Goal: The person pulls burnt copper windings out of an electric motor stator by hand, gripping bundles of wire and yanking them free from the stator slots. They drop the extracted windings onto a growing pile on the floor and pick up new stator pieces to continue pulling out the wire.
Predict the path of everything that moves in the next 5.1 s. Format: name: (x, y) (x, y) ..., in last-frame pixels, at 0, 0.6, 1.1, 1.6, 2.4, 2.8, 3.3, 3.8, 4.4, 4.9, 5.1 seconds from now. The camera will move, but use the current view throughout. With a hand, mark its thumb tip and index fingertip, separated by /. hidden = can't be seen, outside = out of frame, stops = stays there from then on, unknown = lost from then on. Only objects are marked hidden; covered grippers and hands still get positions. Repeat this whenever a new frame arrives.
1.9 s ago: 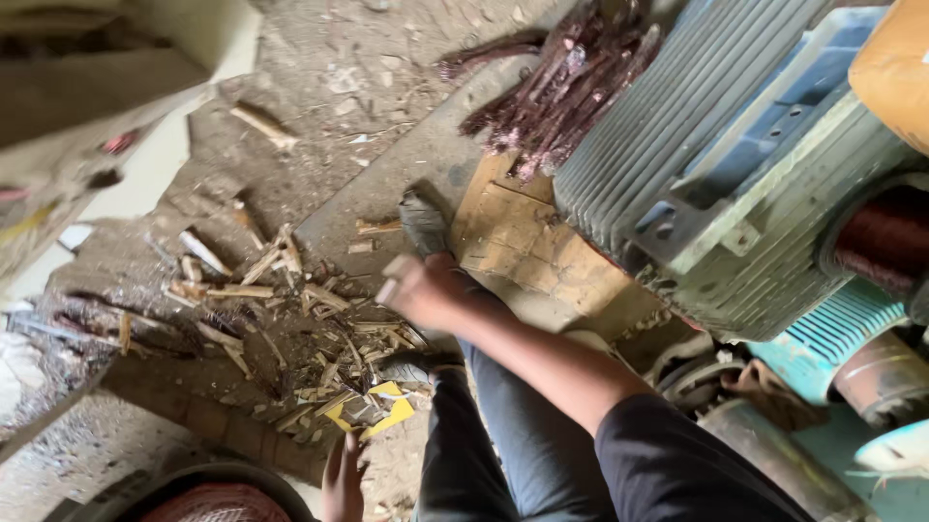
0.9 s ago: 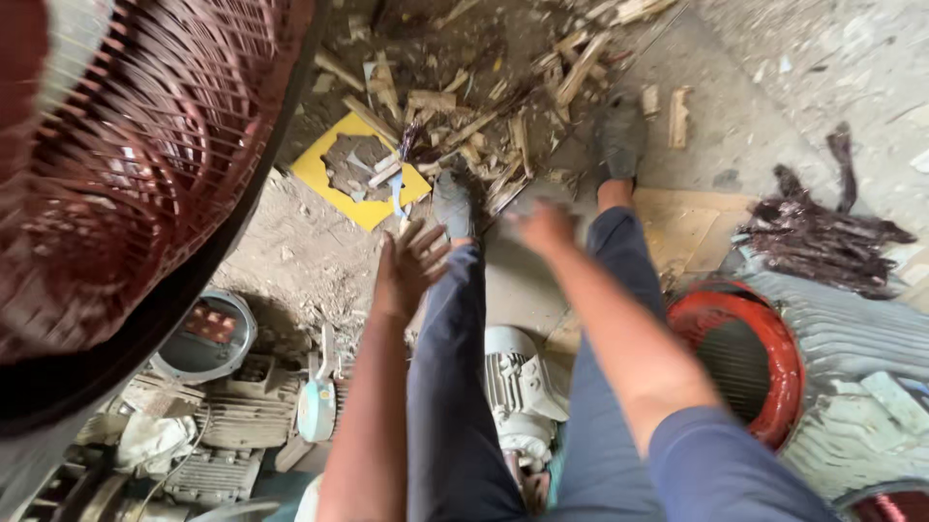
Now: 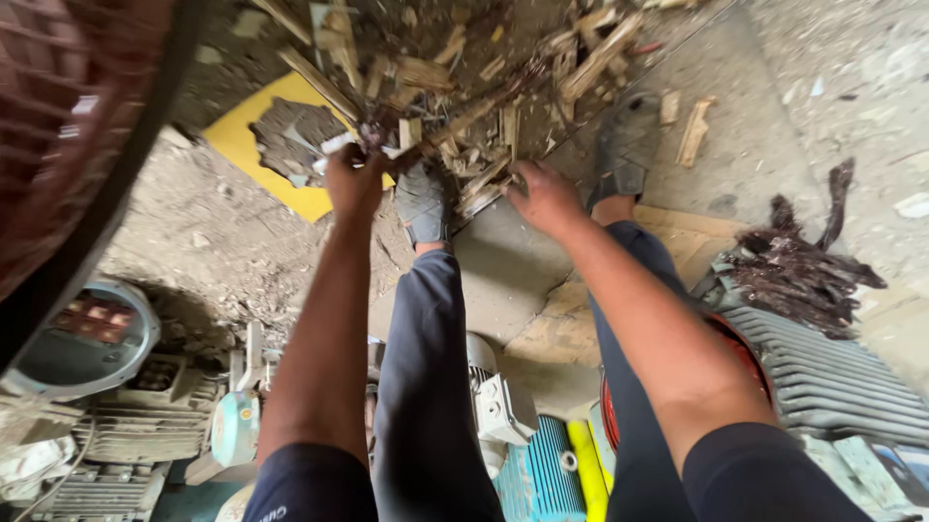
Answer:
bent copper winding bundle: (443, 130) outside hidden hidden hidden hidden hidden outside hidden hidden hidden

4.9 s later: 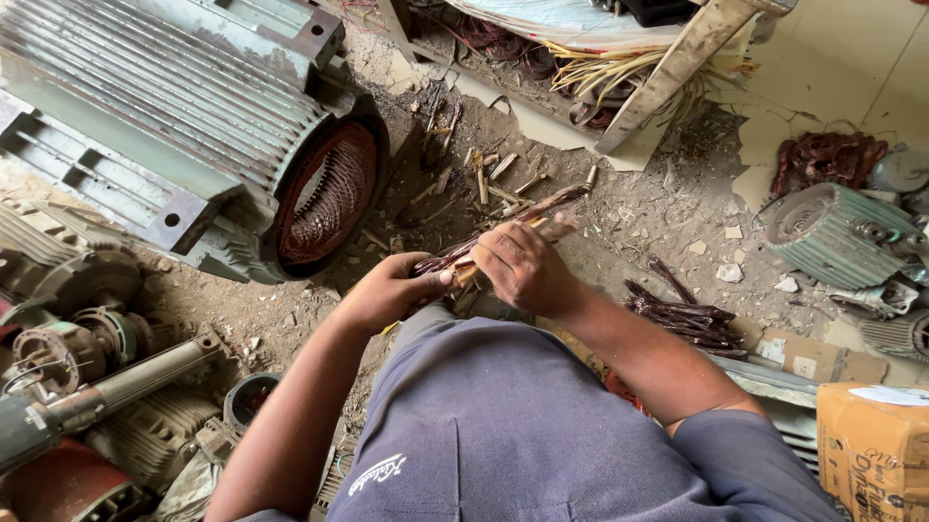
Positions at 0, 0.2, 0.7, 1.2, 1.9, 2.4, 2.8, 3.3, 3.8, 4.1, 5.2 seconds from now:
bent copper winding bundle: (462, 255) (438, 253) (380, 173) (405, 154) (397, 168) (380, 192) (381, 192) (382, 182) (374, 181) (379, 182) (394, 184)
strip of insulation paper: hidden hidden (402, 168) (434, 142) (417, 163) (416, 181) (415, 179) (406, 172) (400, 156) (402, 165) (408, 194)
left hand: (448, 276)/(450, 277) (419, 260)/(423, 275) (369, 216)/(355, 208) (381, 204)/(371, 199) (360, 199)/(372, 213) (358, 224)/(361, 231) (374, 228)/(381, 225) (359, 203)/(343, 201) (342, 205)/(351, 222) (347, 213)/(349, 217) (345, 223)/(349, 219)
right hand: (487, 259)/(481, 250) (458, 262)/(454, 252) (419, 195)/(414, 205) (386, 175)/(386, 177) (375, 190)/(376, 188) (369, 219)/(378, 214) (384, 205)/(389, 198) (382, 192)/(392, 192) (361, 198)/(373, 191) (365, 207)/(381, 200) (407, 185)/(404, 190)

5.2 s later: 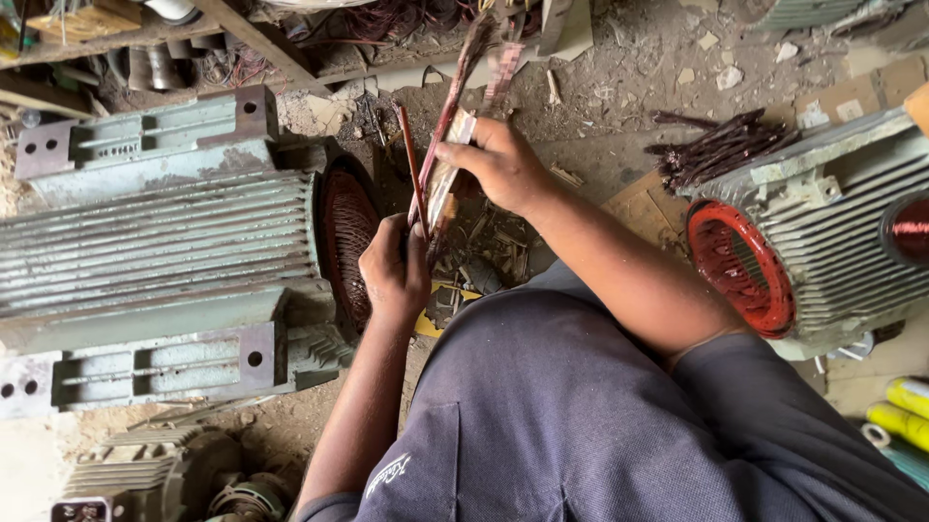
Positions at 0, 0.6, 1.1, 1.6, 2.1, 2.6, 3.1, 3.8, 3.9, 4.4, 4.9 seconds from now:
bent copper winding bundle: (433, 160) (431, 162) (377, 156) (361, 162) (380, 153) (391, 160) (375, 159) (386, 178) (401, 179) (451, 223) (449, 138)
strip of insulation paper: (450, 160) (456, 169) (485, 143) (551, 117) hidden hidden hidden hidden hidden hidden hidden
left hand: (415, 224)/(414, 220) (408, 221)/(422, 229) (361, 207)/(382, 212) (350, 209)/(369, 219) (378, 213)/(389, 210) (395, 210)/(399, 208) (374, 197)/(384, 205) (375, 222)/(375, 222) (390, 232)/(383, 230) (432, 220)/(432, 226) (449, 182)/(439, 187)
right hand: (445, 151)/(443, 161) (460, 150)/(473, 164) (487, 122)/(483, 133) (540, 101)/(549, 103) (384, 187)/(392, 188) (397, 187)/(404, 194) (414, 191)/(424, 201) (437, 187)/(407, 169) (429, 178)/(413, 179) (441, 176)/(430, 172) (568, 147)/(566, 142)

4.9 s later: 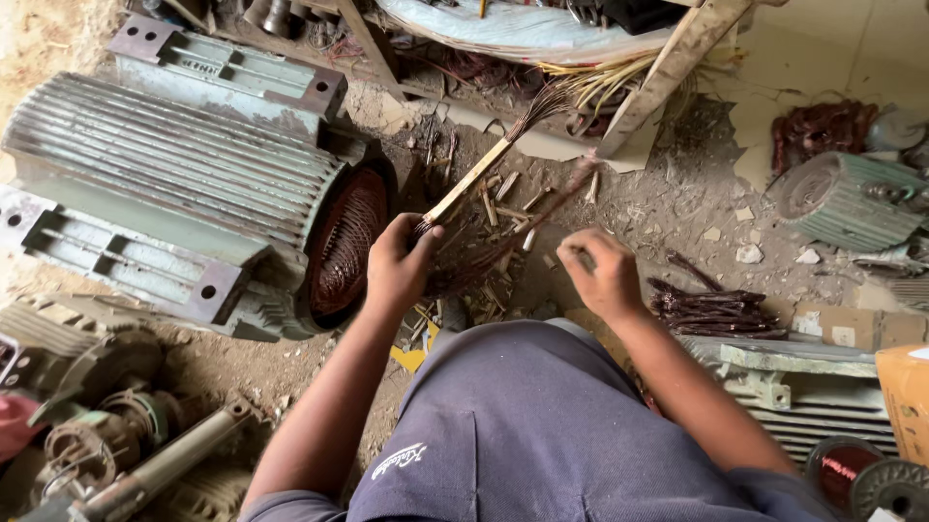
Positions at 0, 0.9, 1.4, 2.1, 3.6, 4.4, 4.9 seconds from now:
bent copper winding bundle: (457, 196) (500, 214) (523, 186) (537, 191) (492, 233) (373, 205) (378, 188)
left hand: (439, 230)/(431, 230) (475, 252)/(487, 273) (514, 234)/(507, 249) (514, 230)/(519, 259) (438, 181)/(451, 168) (354, 125)/(395, 137) (394, 107)/(428, 139)
right hand: (555, 249)/(557, 244) (502, 220)/(502, 229) (520, 215)/(518, 219) (532, 221)/(526, 223) (513, 217)/(510, 226) (417, 242)/(398, 234) (425, 248)/(379, 234)

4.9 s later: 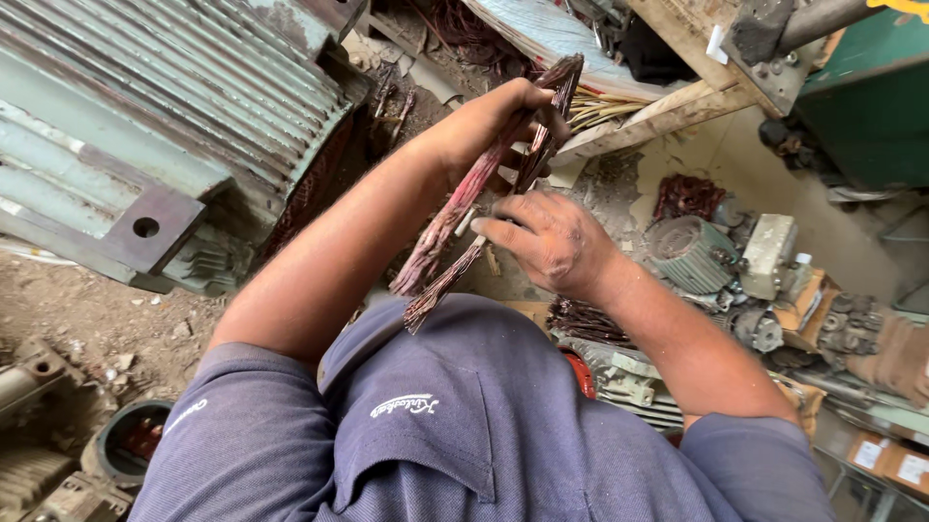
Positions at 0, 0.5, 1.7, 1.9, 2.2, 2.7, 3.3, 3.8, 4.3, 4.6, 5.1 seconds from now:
bent copper winding bundle: (486, 174) (505, 157) (462, 73) (459, 73) (449, 78) (447, 81) (448, 163) (431, 111) (377, 70) (392, 83) (404, 60)
left hand: (541, 94)/(557, 140) (536, 53)/(549, 74) (513, 140)/(505, 138) (506, 138)/(497, 139) (497, 137)/(498, 140) (480, 136)/(481, 140) (413, 191)/(398, 148) (420, 101)/(405, 125) outside (375, 16)/(385, 26) (396, 71)/(405, 94)
right hand: (519, 252)/(484, 228) (510, 206)/(523, 154) (512, 199)/(514, 163) (509, 198)/(510, 162) (505, 200)/(504, 169) (501, 205)/(500, 176) (522, 184)/(504, 157) (506, 135)/(514, 121) (461, 151)/(457, 154) (469, 145)/(471, 135) outside

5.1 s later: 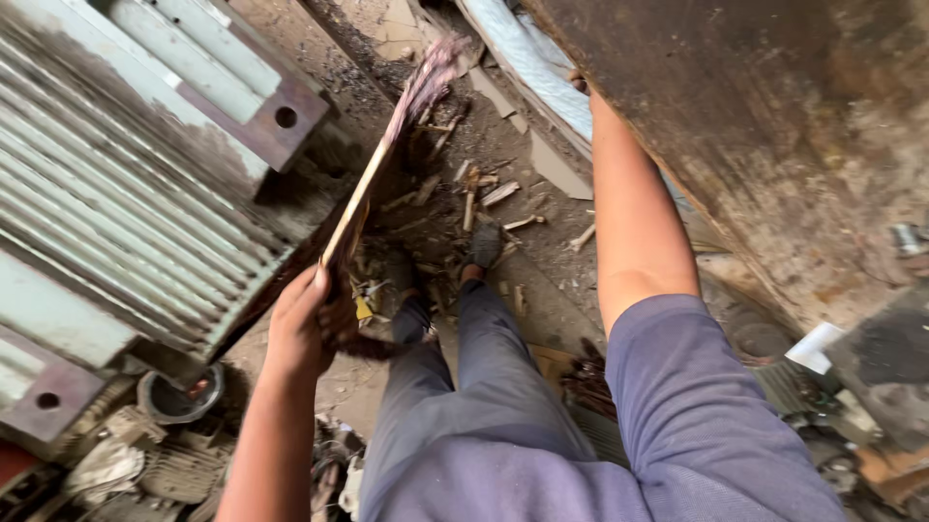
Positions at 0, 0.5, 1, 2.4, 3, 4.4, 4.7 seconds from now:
bent copper winding bundle: (341, 239) (362, 211) (460, 146) (409, 155) (215, 163) (409, 503) outside
yellow T-handle wrench: (585, 103) (585, 130) (602, 414) (603, 328) (554, 284) (584, 113) (584, 113)
left hand: (318, 267)/(332, 287) (323, 224)/(350, 253) (455, 106)/(469, 138) (427, 130)/(414, 159) (177, 178)/(189, 214) outside/(355, 464) outside
right hand: outside/(653, 9) (650, 42)/(627, 39) (596, 387)/(622, 339) (576, 282)/(596, 291) (542, 265)/(556, 269) (473, 515)/(475, 497) outside

